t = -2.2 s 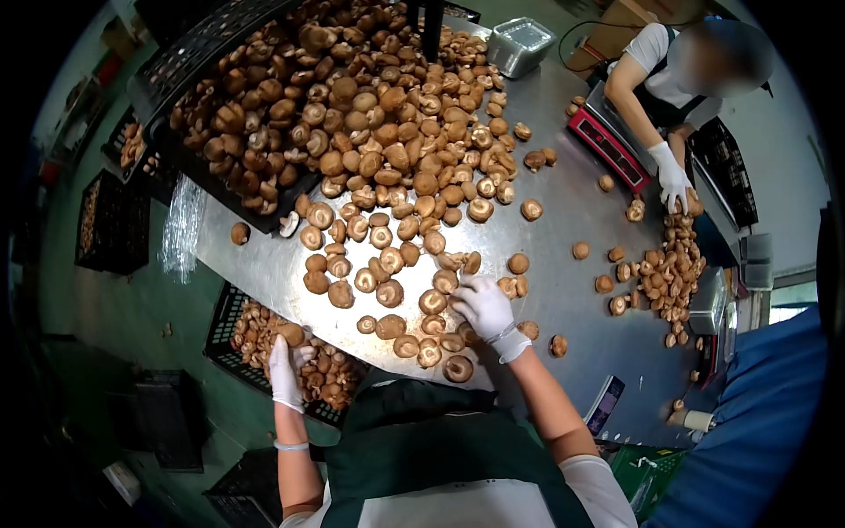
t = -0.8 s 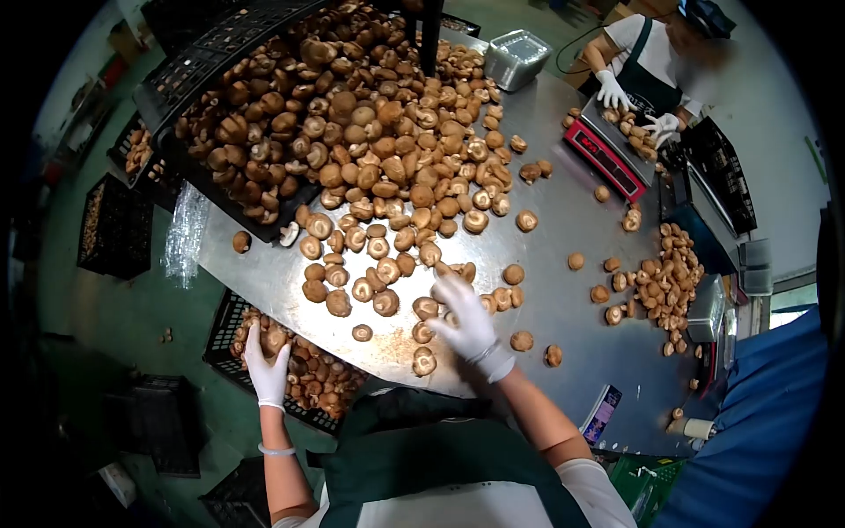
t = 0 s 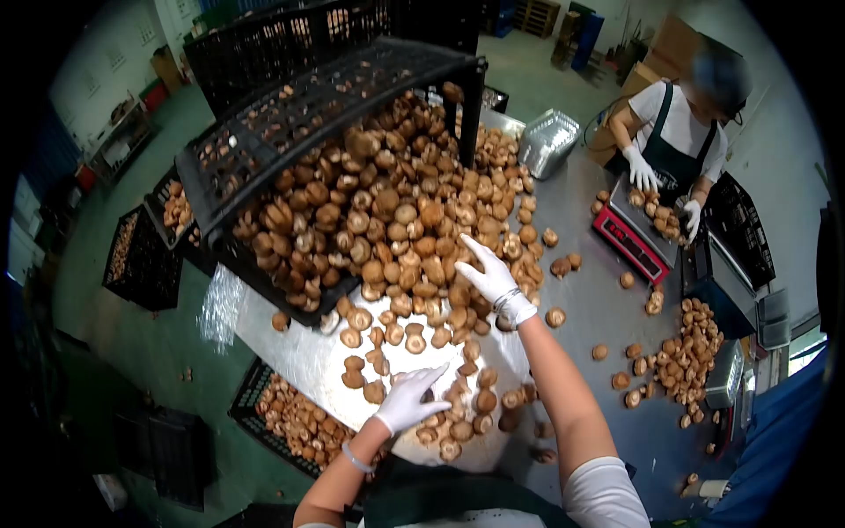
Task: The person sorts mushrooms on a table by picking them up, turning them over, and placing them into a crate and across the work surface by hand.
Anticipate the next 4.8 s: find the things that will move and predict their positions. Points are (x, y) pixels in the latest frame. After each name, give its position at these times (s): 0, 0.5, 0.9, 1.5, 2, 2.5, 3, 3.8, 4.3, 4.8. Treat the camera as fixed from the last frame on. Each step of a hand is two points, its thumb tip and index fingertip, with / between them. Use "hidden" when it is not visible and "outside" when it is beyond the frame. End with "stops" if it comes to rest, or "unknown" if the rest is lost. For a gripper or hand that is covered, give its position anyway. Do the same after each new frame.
large tan mushroom: hidden hidden hidden hidden hidden hidden hidden (445, 320) (418, 368) (380, 408)
large brown mushroom: hidden hidden hidden hidden hidden hidden hidden (507, 311) (515, 359) (498, 361)
left hand: (449, 402)/(445, 366) (384, 274)/(362, 256) (393, 273)/(380, 265) (410, 346)/(415, 327) (347, 308)/(338, 294) (372, 269)/(379, 272) (438, 313)/(439, 281) (432, 312)/(442, 303) (396, 370)/(417, 356) (389, 423)/(358, 388)
right hand: (456, 267)/(464, 235) (428, 219)/(430, 194) (420, 251)/(424, 231) (484, 331)/(470, 303) (503, 210)/(500, 209) (481, 229)/(470, 228) (482, 280)/(472, 271) (506, 305)/(505, 294) (540, 338)/(511, 334) (502, 371)/(508, 348)

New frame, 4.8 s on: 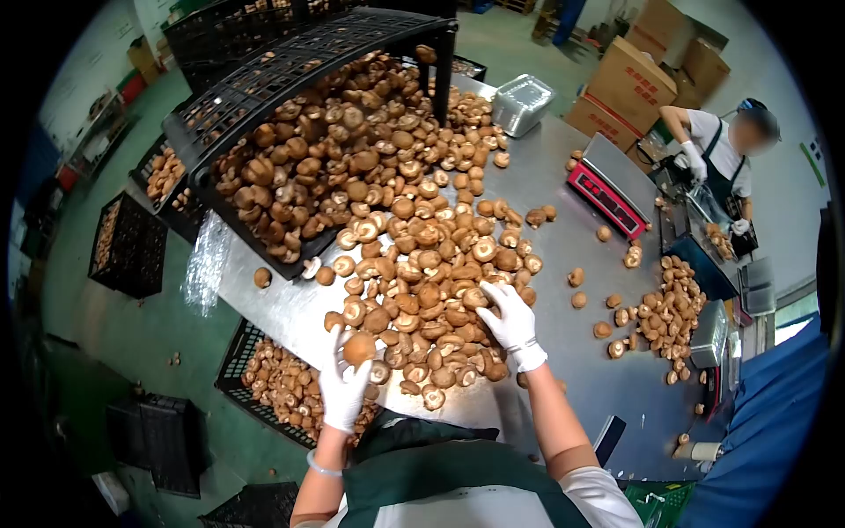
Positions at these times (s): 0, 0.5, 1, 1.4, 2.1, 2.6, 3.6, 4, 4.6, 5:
large tan mushroom: (359, 348) (328, 355) hidden hidden hidden hidden hidden hidden hidden hidden
large brown mushroom: (475, 300) (462, 347) (408, 363) (413, 372) hidden hidden hidden hidden hidden hidden
large round tan mushroom: hidden (445, 321) (422, 332) hidden hidden hidden hidden hidden hidden hidden
round brown mushroom: hidden hidden hidden hidden hidden hidden (357, 311) (387, 335) (381, 349) hidden
large brown mushroom: hidden hidden hidden hidden hidden (464, 311) (444, 334) (415, 343) (432, 332) (410, 352)
left hand: (369, 363)/(337, 328) (337, 365)/(320, 345) (397, 371)/(400, 343) (407, 385)/(405, 357) (360, 355)/(353, 335) (378, 340)/(380, 315) (365, 323)/(355, 298) (374, 336)/(400, 326) (365, 353)/(373, 331) (398, 362)/(388, 340)
right hand: (480, 310)/(484, 286) (462, 313)/(440, 313) (433, 340)/(424, 317) (434, 383)/(429, 349) (630, 297)/(618, 285) (462, 318)/(463, 302) (446, 340)/(439, 321) (412, 366)/(414, 321) (446, 337)/(432, 313) (402, 372)/(408, 332)

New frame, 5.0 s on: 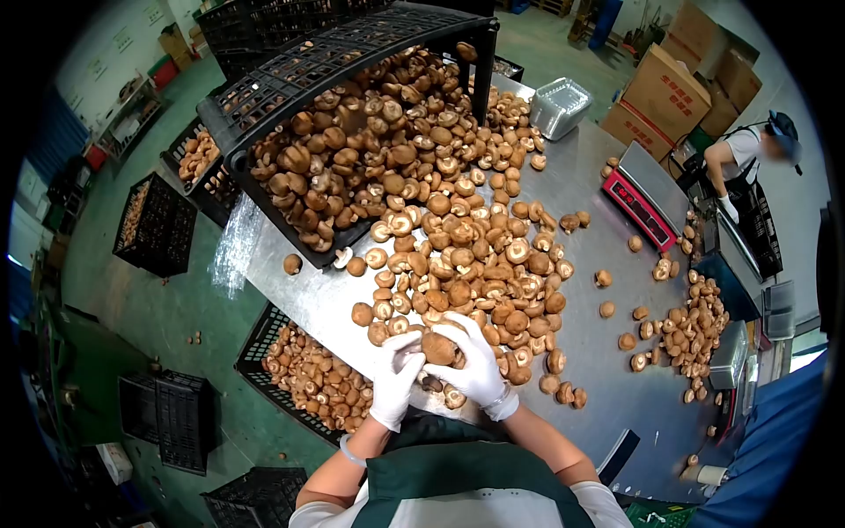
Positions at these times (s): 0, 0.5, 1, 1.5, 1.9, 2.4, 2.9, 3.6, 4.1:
large brown mushroom: (438, 348) (441, 354) (570, 301) hidden hidden hidden hidden hidden hidden
brown mushroom: hidden hidden hidden (482, 342) (606, 285) hidden hidden hidden hidden
round tan mushroom: hidden hidden hidden hidden hidden hidden (365, 257) (360, 376) hidden
tan mushroom: hidden hidden hidden hidden hidden hidden (411, 249) (413, 339) (605, 282)
left hand: (424, 358)/(416, 335) (317, 333)/(318, 335) (313, 341)/(303, 327) (457, 344)/(458, 339) (304, 341)/(294, 325) (359, 276)/(349, 260) (351, 256)/(373, 252) (351, 345)/(372, 347) (361, 334)/(351, 317)
right hand: (428, 368)/(437, 329) (437, 366)/(435, 338) (583, 296)/(569, 286) (483, 350)/(472, 328) (626, 279)/(609, 274) (426, 243)/(429, 230) (408, 257)/(415, 237) (415, 344)/(406, 325) (616, 284)/(598, 276)

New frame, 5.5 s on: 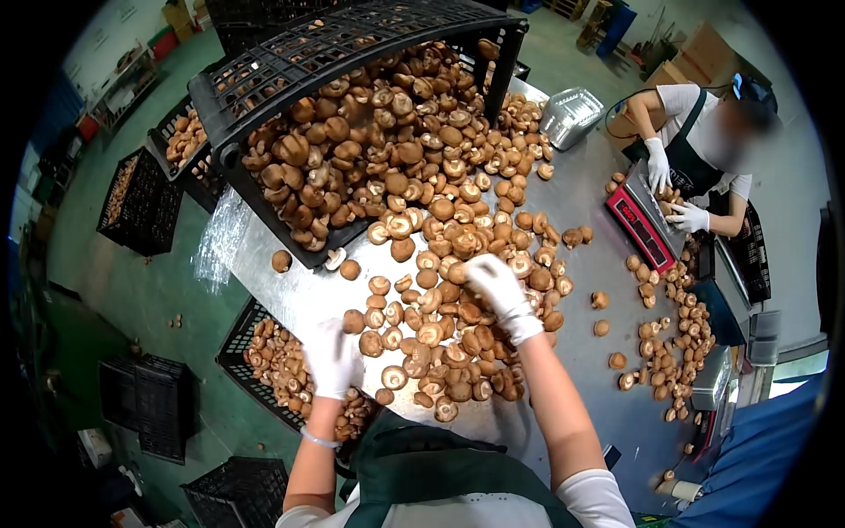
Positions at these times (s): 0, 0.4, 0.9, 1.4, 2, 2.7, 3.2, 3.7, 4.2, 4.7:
round brown mushroom: hidden (396, 306) (380, 344) hidden hidden hidden hidden hidden hidden hidden
handful of brown mushrooms: (461, 273) (426, 299) (419, 345) (502, 345) hidden hidden hidden hidden hidden hidden
small brown mushroom: hidden hidden hidden hidden hidden (409, 356) (410, 362) (388, 366) (365, 369) (339, 398)
left hand: (349, 338)/(343, 320) (394, 317)/(390, 293) (375, 352)/(370, 324) (359, 368)/(359, 350) (401, 374)/(395, 351) (377, 368)/(361, 340) (409, 377)/(401, 355) (439, 384)/(440, 365) (353, 373)/(366, 355) (334, 378)/(346, 366)
right hand: (463, 274)/(464, 269) (433, 304)/(428, 285) (429, 340)/(416, 319) (529, 322)/(497, 321) (495, 353)/(502, 321) (423, 320)/(424, 289) (472, 378)/(471, 364) (486, 331)/(486, 321) (452, 354)/(456, 337) (427, 393)/(420, 369)

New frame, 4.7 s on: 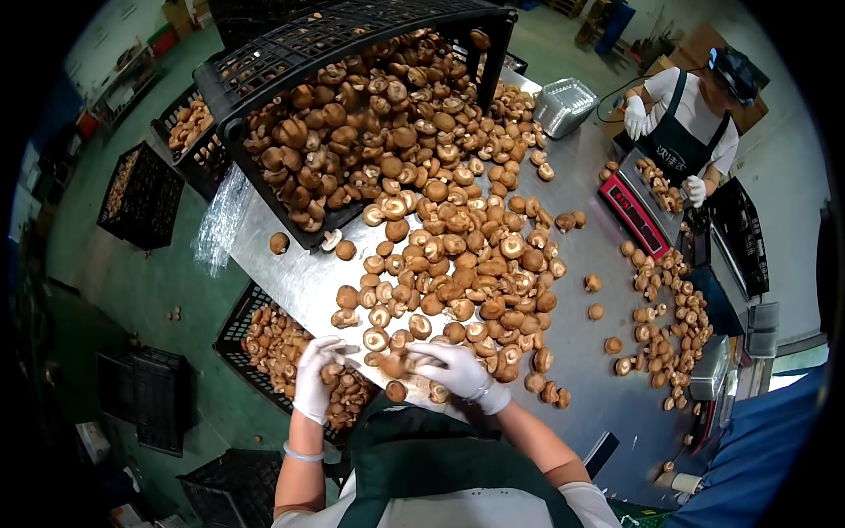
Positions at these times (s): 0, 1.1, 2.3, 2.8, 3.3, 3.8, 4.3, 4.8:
round tan mushroom: hidden (416, 330) (430, 310) hidden hidden hidden hidden hidden
brown mushroom with pale stem: hidden hidden (406, 363) (412, 361) (339, 362) hidden hidden hidden
left hand: (327, 351)/(339, 340) (392, 403)/(390, 383) (346, 356)/(339, 343) (411, 347)/(411, 330) (346, 370)/(336, 350) (319, 378)/(316, 354) (286, 405)/(291, 391) (410, 389)/(404, 363)
right hand: (419, 367)/(413, 344) (431, 322)/(414, 318) (443, 316)/(443, 293) (457, 308)/(461, 278) (384, 381)/(374, 357) (349, 359)/(334, 350) (513, 252)/(495, 244) (606, 315)/(600, 307)

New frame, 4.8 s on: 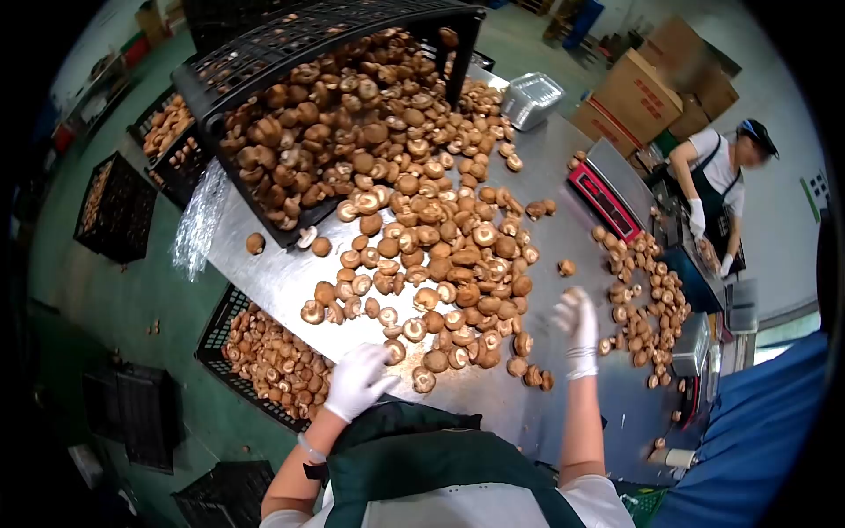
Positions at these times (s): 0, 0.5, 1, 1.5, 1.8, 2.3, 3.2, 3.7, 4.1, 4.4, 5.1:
left hand: (394, 379)/(386, 354) (413, 373)/(415, 339) (404, 375)/(398, 335) (382, 371)/(363, 338) (377, 372)/(361, 340) (407, 354)/(404, 325) (420, 361)/(417, 327) (399, 376)/(399, 359) (378, 374)/(382, 355) (313, 363)/(309, 344) (452, 291)/(458, 267)
right hand: (582, 296)/(575, 289) (421, 337)/(440, 307) (463, 358)/(478, 327) (438, 343)/(434, 313) (460, 353)/(460, 330) (513, 319)/(505, 323) (430, 341)/(417, 324) (597, 290)/(578, 282) (473, 314)/(475, 292) (443, 356)/(444, 336) (515, 278)/(505, 280)

